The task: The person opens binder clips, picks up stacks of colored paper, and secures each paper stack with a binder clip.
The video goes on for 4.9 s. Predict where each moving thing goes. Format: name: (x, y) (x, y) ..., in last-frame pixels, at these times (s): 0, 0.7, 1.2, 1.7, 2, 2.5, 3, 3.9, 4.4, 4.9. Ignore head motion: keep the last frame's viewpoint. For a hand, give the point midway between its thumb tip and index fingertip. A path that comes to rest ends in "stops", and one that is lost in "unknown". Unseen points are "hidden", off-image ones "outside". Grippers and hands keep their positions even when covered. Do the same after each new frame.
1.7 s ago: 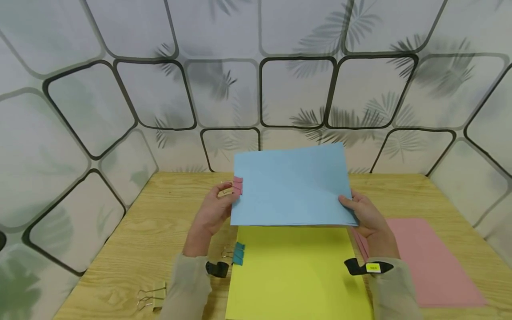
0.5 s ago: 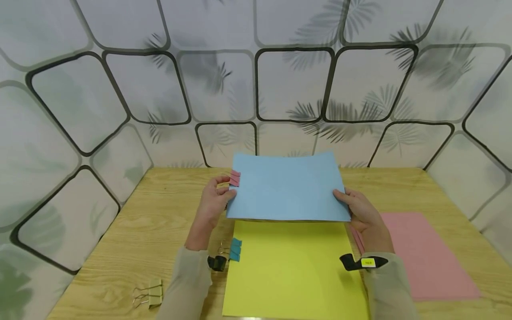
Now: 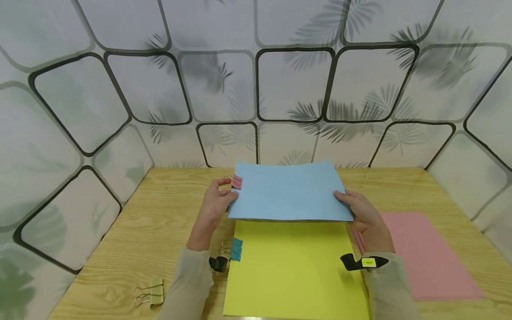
left hand: (234, 187) (236, 191) (237, 192) (237, 192) (238, 193) (241, 195) (246, 198) (246, 203) (246, 205) (243, 207)

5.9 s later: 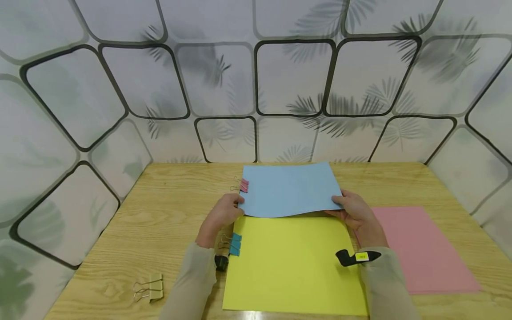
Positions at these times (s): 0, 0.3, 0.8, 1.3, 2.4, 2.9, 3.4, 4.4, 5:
pink paper stack: (414, 249) (414, 249) (414, 249) (414, 249) (414, 249) (414, 249) (414, 249) (414, 249) (416, 234)
right hand: (331, 191) (333, 192) (332, 193) (331, 198) (329, 202) (329, 197) (326, 197) (356, 227) (362, 236)

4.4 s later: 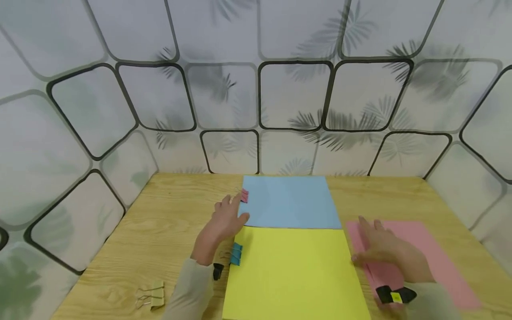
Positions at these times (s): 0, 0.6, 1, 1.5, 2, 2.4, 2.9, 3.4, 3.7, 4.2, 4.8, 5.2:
pale yellow binder clip: (157, 294) (157, 294) (157, 294) (157, 294) (157, 294) (157, 294) (157, 294) (157, 294) (157, 294) (157, 294) (155, 292) (161, 277)
pink paper stack: (422, 249) (410, 241) (410, 238) (411, 239) (408, 239) stops
left hand: (244, 203) (246, 206) (245, 207) (245, 209) (245, 210) (241, 208) (232, 218) (202, 245) (188, 262) (172, 270) (159, 286) (159, 281)
right hand: (355, 237) (361, 246) (366, 227) stops

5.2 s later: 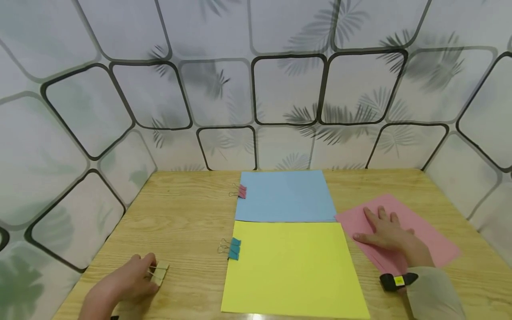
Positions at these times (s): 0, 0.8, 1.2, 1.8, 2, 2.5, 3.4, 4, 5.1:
pale yellow binder clip: (160, 273) (193, 229) (210, 230) (207, 232) (204, 234) (196, 183) (198, 179) (199, 181) (195, 182)
left hand: (159, 277) (196, 234) (209, 222) (199, 231) (198, 226) (188, 188) (197, 184) (203, 187) (196, 187)

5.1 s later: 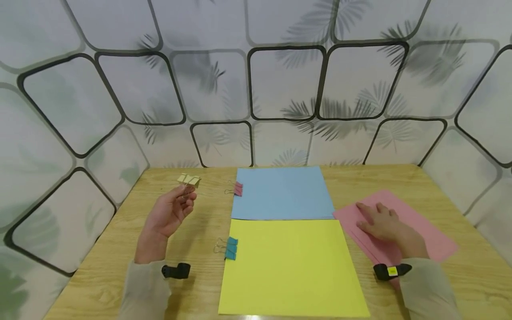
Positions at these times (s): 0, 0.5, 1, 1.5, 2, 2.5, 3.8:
pink paper stack: (401, 224) (401, 224) (401, 224) (401, 229) (397, 242) (396, 242) (389, 242)
right hand: (358, 213) (359, 217) (360, 215) (361, 213) (366, 215) (366, 213) (410, 219)

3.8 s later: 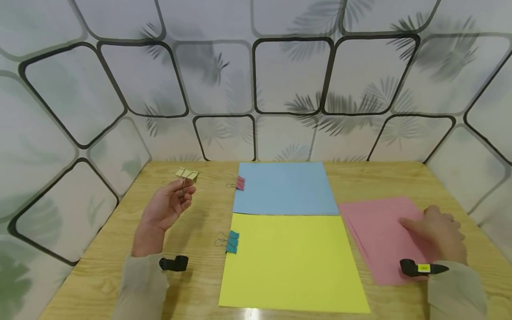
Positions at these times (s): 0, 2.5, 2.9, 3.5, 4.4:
pink paper stack: (392, 240) hidden hidden (381, 208) (372, 209)

